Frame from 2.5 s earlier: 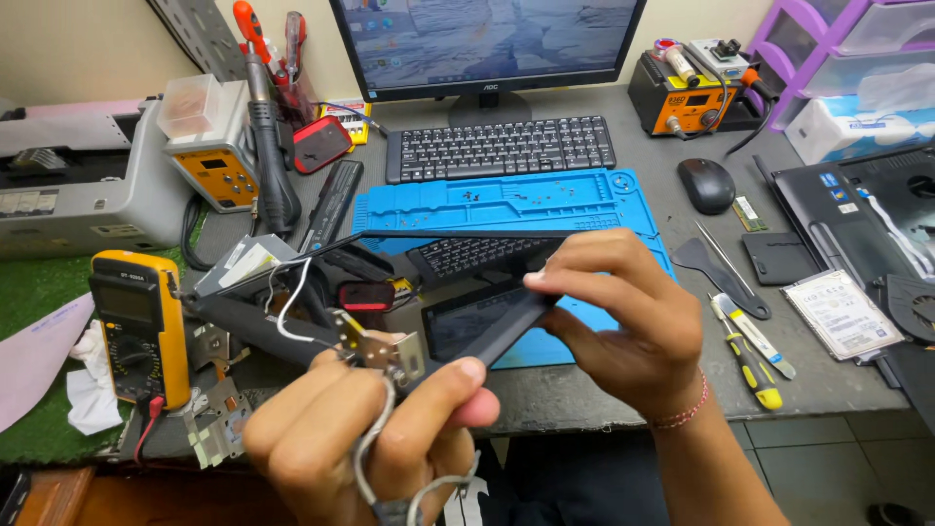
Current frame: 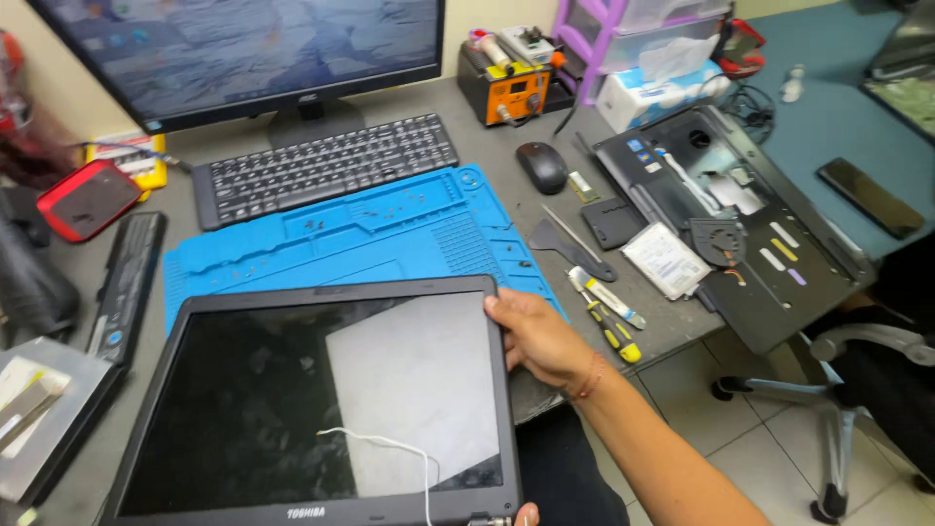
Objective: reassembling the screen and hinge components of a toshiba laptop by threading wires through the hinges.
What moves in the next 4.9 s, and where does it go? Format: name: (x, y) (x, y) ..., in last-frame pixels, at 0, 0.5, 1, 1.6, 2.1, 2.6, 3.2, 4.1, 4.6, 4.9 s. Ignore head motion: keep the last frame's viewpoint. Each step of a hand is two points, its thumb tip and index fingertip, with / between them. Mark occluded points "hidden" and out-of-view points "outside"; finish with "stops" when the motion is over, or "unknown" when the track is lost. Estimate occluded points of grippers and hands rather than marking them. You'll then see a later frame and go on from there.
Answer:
black Toshiba laptop screen assembly with hinges: (318, 406) (396, 345) (458, 281) (346, 251) (381, 249) (376, 287) (330, 292) (296, 324) (314, 328) (290, 333)
right hand: (487, 303)/(473, 306) (553, 273)/(536, 262) (722, 195)/(702, 189) (524, 125)/(511, 123) (530, 131)/(518, 138) (503, 173)/(499, 178) (431, 249)/(438, 247) (297, 199)/(231, 237) (300, 201)/(259, 224) (358, 189)/(313, 214)

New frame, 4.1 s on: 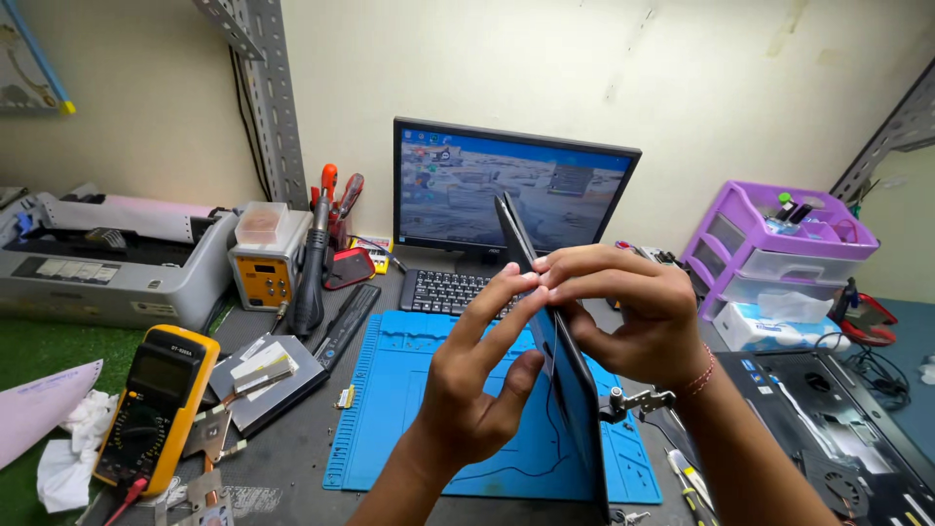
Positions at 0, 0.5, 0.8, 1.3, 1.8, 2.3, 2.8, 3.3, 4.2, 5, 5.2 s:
black Toshiba laptop screen assembly with hinges: (558, 348) (571, 350) (563, 347) (570, 330) (569, 324) (577, 335) (572, 339) (575, 324) (570, 330) stops
left hand: (533, 351)/(541, 293) (549, 347)/(554, 289) (584, 429)/(543, 301) (610, 439)/(568, 305) (607, 437)/(567, 331) (605, 430)/(565, 335) (600, 439)/(557, 345) (601, 431)/(557, 352) (589, 437)/(546, 344) (590, 447)/(540, 349) (569, 434)/(551, 352)
right hand: (569, 299)/(549, 303) (577, 299)/(564, 301) (611, 300)/(585, 305) (650, 362)/(593, 362) (598, 428)/(597, 396) (662, 427)/(642, 387) (626, 441)/(616, 415) (653, 364)/(582, 388) (613, 364)/(576, 382) (621, 366)/(593, 376) (636, 379)/(598, 374)

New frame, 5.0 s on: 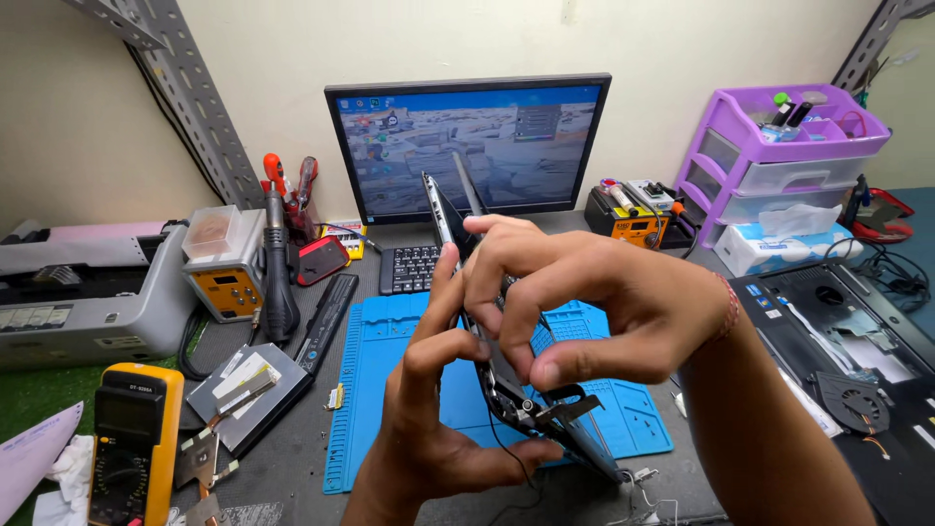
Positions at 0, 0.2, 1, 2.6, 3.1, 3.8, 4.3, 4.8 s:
left hand: (545, 458)/(477, 353) (523, 445)/(490, 354) (502, 445)/(475, 364) (491, 431)/(493, 366) (487, 423)/(490, 349) (485, 420)/(484, 358) stops
right hand: (548, 383)/(532, 384) (559, 405)/(537, 381) (558, 464)/(524, 390) unknown

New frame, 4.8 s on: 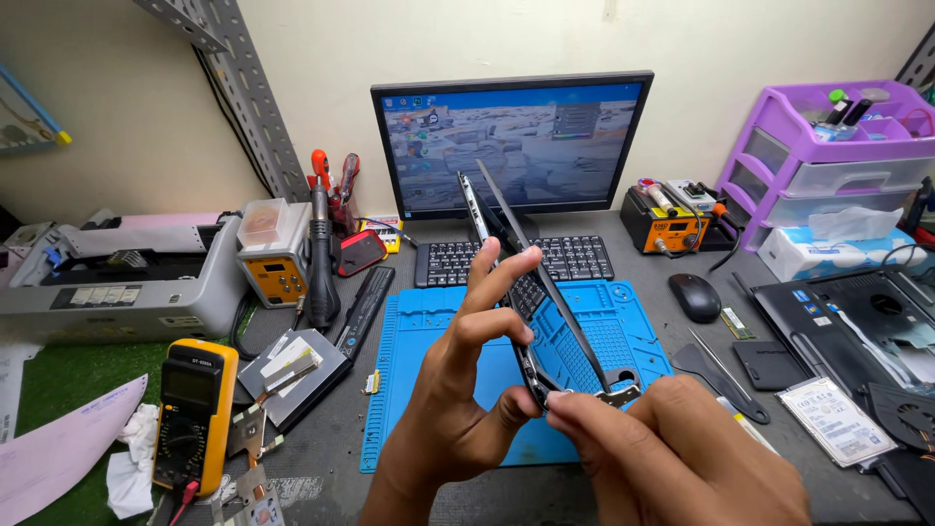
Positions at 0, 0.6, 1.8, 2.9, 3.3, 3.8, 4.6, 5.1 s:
black Toshiba laptop screen assembly with hinges: (538, 319) (531, 319) (536, 322) (538, 327) (542, 330) (541, 328) (569, 333) (573, 343)
left hand: (527, 398)/(525, 340) (524, 405)/(526, 349) (529, 392)/(526, 356) (531, 388)/(527, 360) (531, 393)/(530, 361) (528, 415)/(556, 345) (566, 417)/(588, 322) (571, 422)/(588, 321)
right hand: (595, 404)/(554, 389) (563, 371)/(556, 367) (638, 436)/(570, 409) (619, 453)/(604, 429) (650, 437)/(624, 405) (711, 391)/(609, 395) (704, 433)/(652, 378) (687, 387)/(641, 375)

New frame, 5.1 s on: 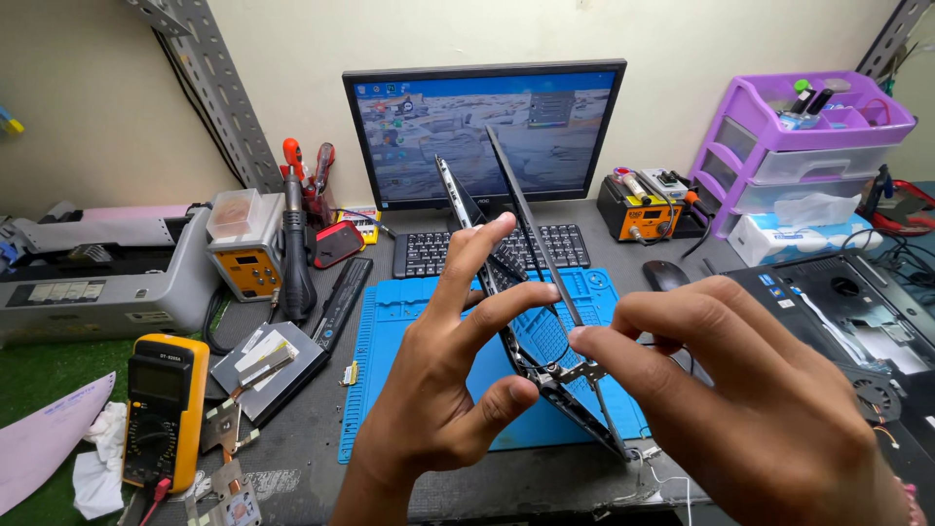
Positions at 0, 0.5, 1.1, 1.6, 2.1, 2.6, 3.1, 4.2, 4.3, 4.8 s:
left hand: (530, 388)/(551, 294) (535, 382)/(560, 291) (536, 383)/(564, 290) (540, 384)/(567, 273) (539, 385)/(565, 277) (536, 382)/(562, 274) (534, 383)/(544, 284) (531, 392)/(518, 317) stops
right hand: (638, 350)/(596, 341) (622, 359)/(593, 331) (688, 367)/(608, 354) (652, 425)/(656, 407) (625, 448)/(644, 465) (638, 436)/(667, 461) (627, 451)/(659, 485) (603, 403)/(595, 398) (597, 401)/(594, 398) (582, 399)/(582, 405)

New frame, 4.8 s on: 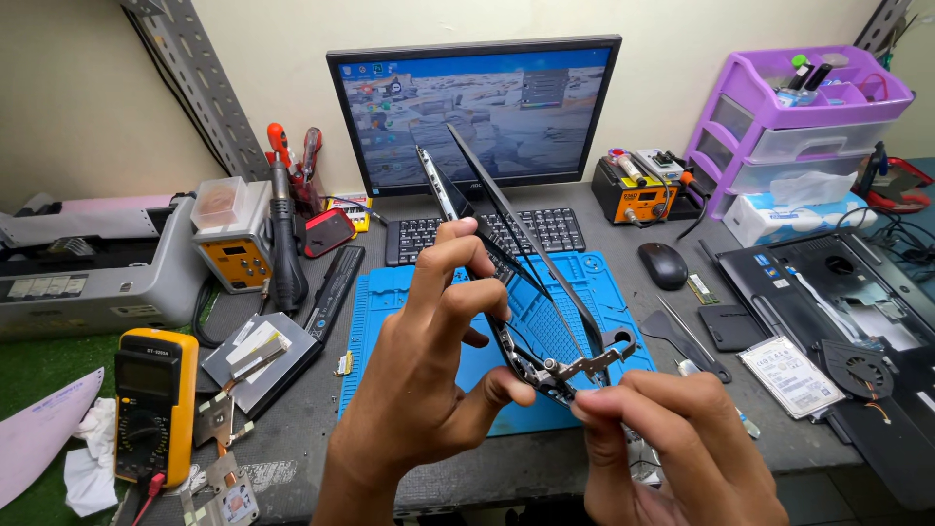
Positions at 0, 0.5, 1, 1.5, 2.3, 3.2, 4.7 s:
left hand: (528, 388)/(510, 304) (533, 387)/(513, 325) (536, 389)/(531, 315) (535, 380)/(518, 343) (537, 379)/(518, 341) (532, 370)/(519, 358) (526, 350)/(530, 359)
right hand: (586, 391)/(586, 397) (605, 399)/(604, 381) (579, 411)/(587, 399) (578, 398)/(581, 392) (593, 381)/(609, 378) (594, 397)/(596, 399) (600, 387)/(597, 384)

